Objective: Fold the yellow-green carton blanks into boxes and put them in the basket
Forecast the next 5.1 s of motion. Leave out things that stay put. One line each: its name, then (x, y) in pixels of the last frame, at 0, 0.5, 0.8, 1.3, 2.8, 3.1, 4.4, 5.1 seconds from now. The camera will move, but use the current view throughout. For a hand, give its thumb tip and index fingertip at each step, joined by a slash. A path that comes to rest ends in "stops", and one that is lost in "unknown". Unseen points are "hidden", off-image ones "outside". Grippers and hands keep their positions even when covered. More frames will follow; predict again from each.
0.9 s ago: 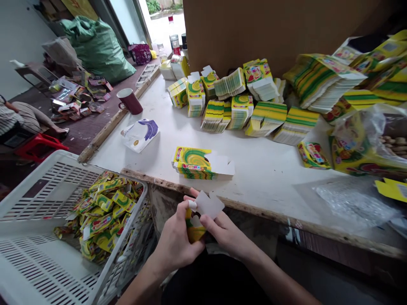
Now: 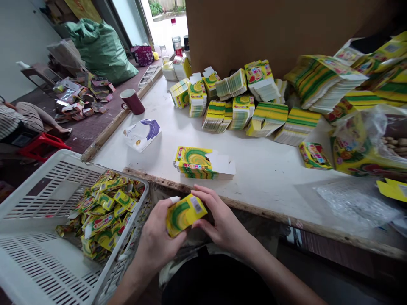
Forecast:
yellow-green carton: (186, 213) (98, 205) stops
yellow-green carton: (197, 158) (195, 156) (186, 169) (189, 196) (195, 214) (194, 211) (107, 204) (107, 204)
yellow-green carton: hidden hidden (196, 155) (196, 155) (196, 155) (196, 155) (176, 197) (195, 212)
left hand: (180, 219)/(173, 200) (162, 215)/(156, 201) (185, 219)/(186, 190) unknown
right hand: (196, 219)/(193, 195) (206, 165)/(204, 157) (203, 182)/(202, 166) (197, 208)/(193, 197) (210, 219)/(196, 209) (204, 220)/(197, 201) (195, 213)/(192, 199) (213, 220)/(219, 187)

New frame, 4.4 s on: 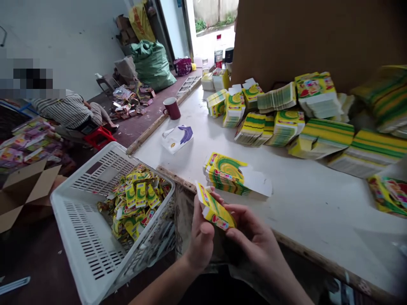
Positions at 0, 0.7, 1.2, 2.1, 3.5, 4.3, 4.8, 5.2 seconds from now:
yellow-green carton: (214, 208) (228, 228) (237, 234) (146, 199) hidden hidden hidden hidden
yellow-green carton: (229, 169) (229, 169) (229, 169) (229, 169) (228, 243) (231, 231) (226, 224) (223, 226)
left hand: (208, 218)/(217, 199) (237, 254)/(227, 210) (229, 250)/(228, 211) (150, 212)/(165, 194) (214, 252)/(226, 202) (229, 249)/(228, 218) (225, 239)/(221, 213) (224, 241)/(219, 209)
right hand: (225, 228)/(223, 212) (246, 242)/(258, 208) (234, 236)/(229, 204) (236, 204)/(240, 180) (243, 245)/(229, 241) (241, 221)/(219, 204) (233, 231)/(224, 206) (229, 234)/(219, 214)

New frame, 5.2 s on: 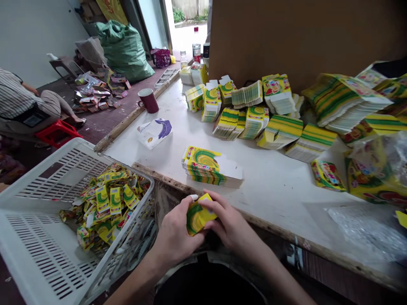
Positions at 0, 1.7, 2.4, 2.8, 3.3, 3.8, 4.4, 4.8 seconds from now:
yellow-green carton: (205, 159) (188, 239) (219, 225) (206, 212) (198, 211) (116, 221) stops
yellow-green carton: hidden (204, 160) (204, 160) (204, 160) (204, 160) (202, 160) (182, 202) (204, 205)
left hand: (202, 229)/(197, 200) (180, 234)/(203, 199) (223, 249)/(210, 211) (200, 224)/(196, 197) (198, 227)/(192, 194) (181, 202)/(184, 195) (168, 204)/(191, 194) (187, 198)/(194, 193)

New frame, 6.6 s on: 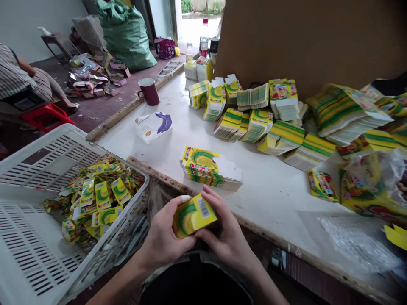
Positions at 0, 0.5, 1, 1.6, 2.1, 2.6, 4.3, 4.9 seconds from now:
yellow-green carton: (194, 215) (144, 216) (81, 216) stops
yellow-green carton: (203, 160) (201, 160) (174, 204) (195, 231) (203, 227) (198, 214) (95, 201) (95, 201)
yellow-green carton: hidden hidden (203, 160) (203, 160) (203, 160) (203, 160) (189, 201) (201, 207)
left hand: (195, 229)/(189, 199) (185, 211)/(189, 201) (160, 203)/(183, 197) (202, 262)/(202, 200) (203, 239)/(204, 216) (194, 230)/(195, 201) (184, 211)/(187, 193) (208, 232)/(202, 197)
right hand: (199, 228)/(202, 194) (211, 169)/(212, 155) (181, 232)/(186, 204) (208, 237)/(194, 235) (203, 215)/(192, 200) (207, 222)/(203, 195) (194, 222)/(194, 205) (219, 216)/(236, 186)

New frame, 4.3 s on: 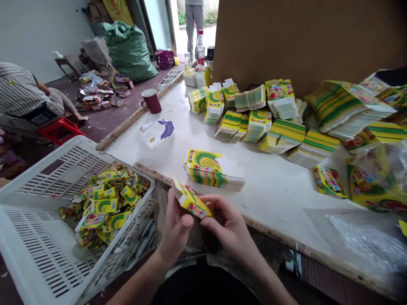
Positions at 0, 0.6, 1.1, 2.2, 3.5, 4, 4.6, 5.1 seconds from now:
yellow-green carton: (192, 202) (205, 208) (212, 224) (156, 202) hidden hidden hidden hidden
yellow-green carton: (206, 161) (206, 161) (206, 161) (206, 161) (197, 202) (203, 217) (208, 222) (203, 211)
left hand: (187, 210)/(190, 194) (213, 232)/(205, 198) (212, 236)/(209, 204) (151, 214)/(155, 183) (197, 209)/(196, 199) (212, 243)/(210, 206) (204, 239)/(207, 205) (198, 222)/(201, 201)
right hand: (198, 221)/(197, 205) (221, 215)/(235, 185) (215, 210)/(205, 192) (207, 211)/(215, 180) (202, 217)/(203, 211) (211, 228)/(207, 207) (211, 219)/(202, 190) (215, 218)/(205, 199)

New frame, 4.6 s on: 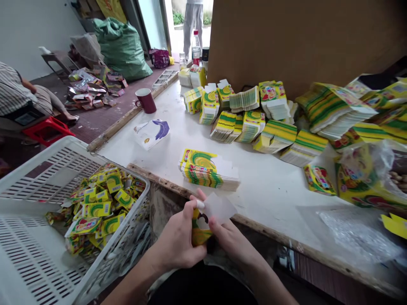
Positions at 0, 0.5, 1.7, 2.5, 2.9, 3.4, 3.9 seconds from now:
yellow-green carton: (205, 223) (199, 212) hidden hidden hidden hidden hidden
yellow-green carton: (201, 162) (201, 162) (198, 172) (196, 208) (202, 220) (205, 221) (196, 214)
left hand: (201, 240)/(204, 206) (195, 223)/(197, 201) (176, 200)/(186, 184) (190, 202)/(193, 198) (211, 243)/(206, 202) (205, 237)/(203, 205) (197, 228)/(190, 197)
right hand: (208, 220)/(198, 191) (212, 218)/(201, 200) (207, 186)/(211, 166) (212, 217)/(207, 215) (207, 231)/(203, 211) (202, 226)/(198, 192) (209, 225)/(199, 213)

